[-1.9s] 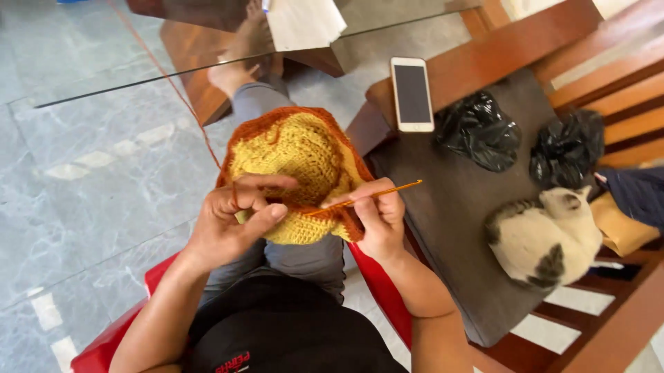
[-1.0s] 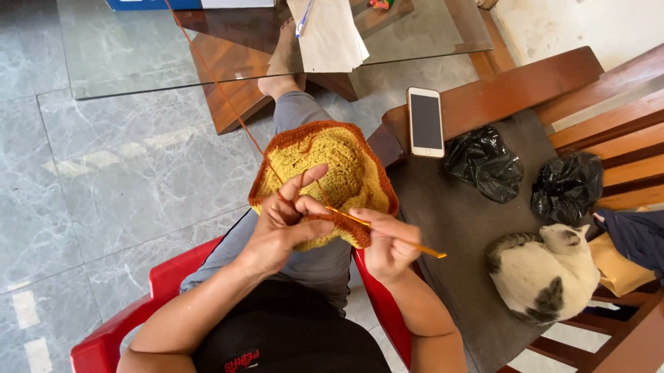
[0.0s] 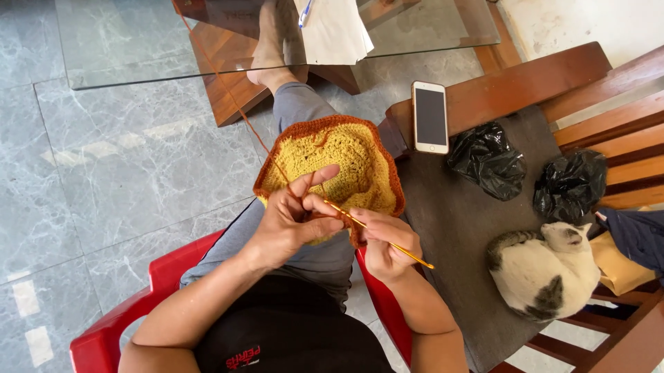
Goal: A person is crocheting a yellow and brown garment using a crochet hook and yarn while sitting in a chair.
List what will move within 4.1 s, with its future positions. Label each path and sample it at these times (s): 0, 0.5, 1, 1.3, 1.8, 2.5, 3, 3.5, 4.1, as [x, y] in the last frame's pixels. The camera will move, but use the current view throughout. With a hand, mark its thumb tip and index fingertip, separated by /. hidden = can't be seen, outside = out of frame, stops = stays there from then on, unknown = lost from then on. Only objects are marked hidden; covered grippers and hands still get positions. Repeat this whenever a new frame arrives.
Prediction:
gold crochet hook: [378, 233] [394, 254] [394, 255] [404, 251] [379, 231] [381, 214] [366, 240] [391, 211] [380, 254]
left hand: [338, 231]/[329, 171] [336, 230]/[338, 178] [329, 230]/[334, 186] [335, 239]/[346, 192] [357, 231]/[351, 182] [331, 233]/[309, 138] [336, 228]/[312, 147] [328, 229]/[324, 160] [329, 219]/[319, 163]
right hand: [367, 229]/[367, 228] [384, 246]/[384, 245] [388, 254]/[385, 250] [399, 251]/[397, 248] [372, 225]/[368, 222] [375, 214]/[378, 211] [361, 236]/[347, 231] [397, 211]/[389, 208] [358, 244]/[356, 241]

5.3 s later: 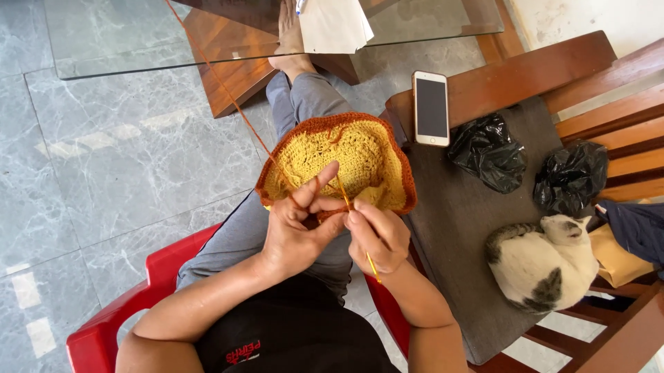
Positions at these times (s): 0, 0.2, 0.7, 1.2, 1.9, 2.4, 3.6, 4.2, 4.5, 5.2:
yellow and brown crochet piece: [338, 162] [340, 166] [334, 168] [339, 171] [338, 162] [336, 166] [331, 172] [336, 179] [336, 179] [335, 173]
gold crochet hook: [359, 228] [358, 224] [399, 232] [390, 203] [369, 231] [395, 242] [391, 202] [390, 203] [393, 202] [372, 233]
left hand: [350, 218]/[337, 165] [347, 224]/[339, 162] [333, 217]/[335, 196] [313, 202]/[300, 207] [359, 225]/[340, 162] [332, 219]/[335, 171] [331, 218]/[335, 210] [328, 228]/[295, 125] [293, 197]/[287, 226] [344, 233]/[317, 145]
right hand: [352, 220]/[344, 218] [356, 223]/[349, 223] [392, 234]/[384, 229] [393, 203]/[383, 204] [357, 220]/[362, 222] [393, 239]/[390, 236] [387, 203]/[380, 200] [385, 205]/[381, 207] [389, 204]/[385, 205] [366, 215]/[365, 218]

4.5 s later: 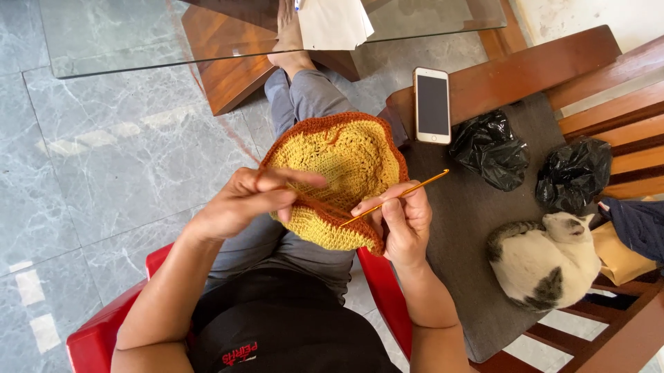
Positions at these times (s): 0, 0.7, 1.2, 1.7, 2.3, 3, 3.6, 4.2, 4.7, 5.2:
gold crochet hook: [394, 199] [373, 231] [392, 206] [384, 218] [397, 197] [359, 253] [394, 253] [362, 236] [396, 231] [395, 210]
left hand: [292, 195]/[286, 225] [344, 231]/[316, 142] [335, 228]/[321, 146] [343, 225]/[325, 151] [338, 228]/[332, 158] [341, 212]/[334, 165] [335, 225]/[335, 168] [348, 222]/[333, 163] [331, 215]/[333, 186] [337, 222]/[342, 207]
right hand: [390, 201]/[386, 202] [366, 212]/[366, 216] [391, 206]/[388, 205] [377, 212]/[377, 208] [398, 199]/[392, 196] [340, 229]/[341, 235] [382, 253]/[383, 248] [350, 221]/[351, 224] [389, 229]/[387, 229] [387, 208]/[385, 207]

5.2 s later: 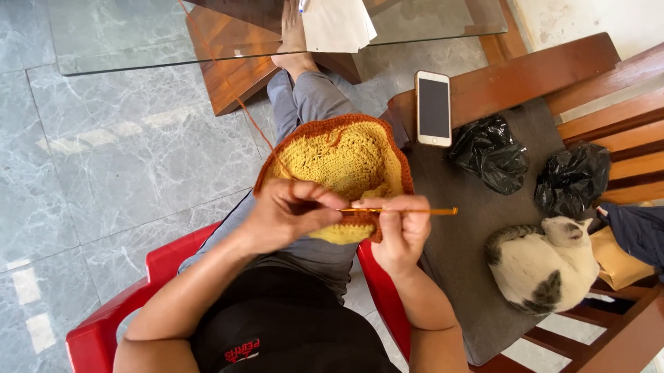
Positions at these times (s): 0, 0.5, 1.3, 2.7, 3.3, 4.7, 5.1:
gold crochet hook: [396, 210] [406, 209] [363, 239] [390, 208] [401, 206] [402, 206] [400, 216]
left hand: [339, 222]/[345, 207] [294, 189]/[274, 201] [354, 226]/[319, 138] [337, 220]/[341, 169] [335, 218]/[345, 178] [328, 209]/[329, 195] [352, 240]/[309, 129]
right hand: [389, 209]/[387, 207] [403, 208]/[403, 205] [358, 229]/[361, 234] [391, 207]/[390, 205] [407, 207]/[402, 208] [402, 206]/[400, 205] [398, 212]/[399, 211]

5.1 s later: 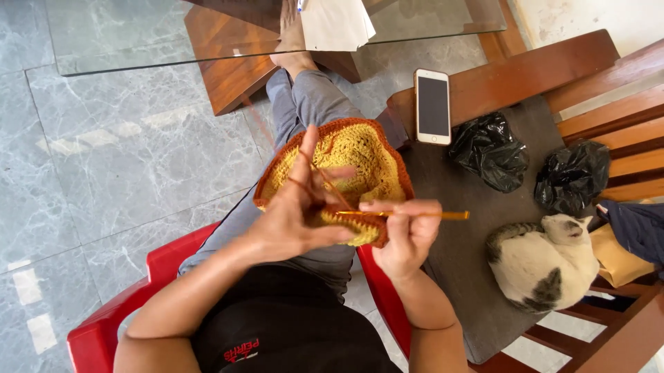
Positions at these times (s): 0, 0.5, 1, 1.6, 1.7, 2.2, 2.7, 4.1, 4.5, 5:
gold crochet hook: [400, 214] [364, 219] [408, 222] [385, 230] [401, 233] [407, 225] [392, 211] [405, 219] [392, 203] [405, 201]
left hand: [352, 238]/[309, 128] [355, 218]/[317, 137] [338, 215]/[335, 152] [338, 229]/[349, 165] [331, 229]/[349, 170] [332, 239]/[353, 200] [351, 225]/[355, 178] [345, 220]/[321, 139] [348, 225]/[325, 143] [340, 225]/[326, 150]
right hand: [398, 210]/[400, 210] [354, 225]/[361, 224] [410, 221]/[406, 221] [378, 228]/[381, 228] [397, 231]/[396, 228] [406, 225]/[405, 222] [388, 209]/[389, 206] [392, 213]/[399, 212] [385, 203]/[390, 202] [403, 203]/[405, 200]

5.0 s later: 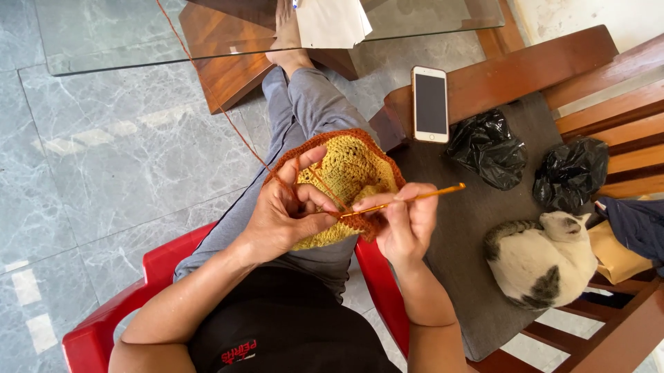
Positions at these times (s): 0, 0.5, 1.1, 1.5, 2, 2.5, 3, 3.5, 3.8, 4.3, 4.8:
yellow and brown crochet piece: [336, 182] [335, 182] [336, 182] [334, 182] [332, 183] [333, 183] [334, 186] [332, 183] [328, 178] [326, 178] [323, 185]
gold crochet hook: [403, 201] [358, 238] [395, 250] [396, 244] [379, 233] [374, 235] [371, 240] [390, 243] [391, 247] [404, 245] [390, 209]
left hand: [337, 226]/[322, 150] [352, 226]/[327, 150] [335, 222]/[325, 164] [333, 224]/[330, 185] [332, 210]/[295, 141] [330, 206]/[289, 134] [348, 220]/[319, 146] [334, 212]/[313, 146] [332, 209]/[317, 166] [335, 212]/[331, 175] [351, 234]/[341, 161]
right hand: [400, 204]/[403, 200] [353, 229]/[351, 238] [388, 245]/[399, 244] [390, 247]/[393, 244] [368, 231]/[375, 232] [372, 234]/[370, 236] [352, 230]/[354, 228] [382, 241]/[383, 237] [384, 243]/[384, 239] [399, 242]/[398, 242] [386, 209]/[382, 208]

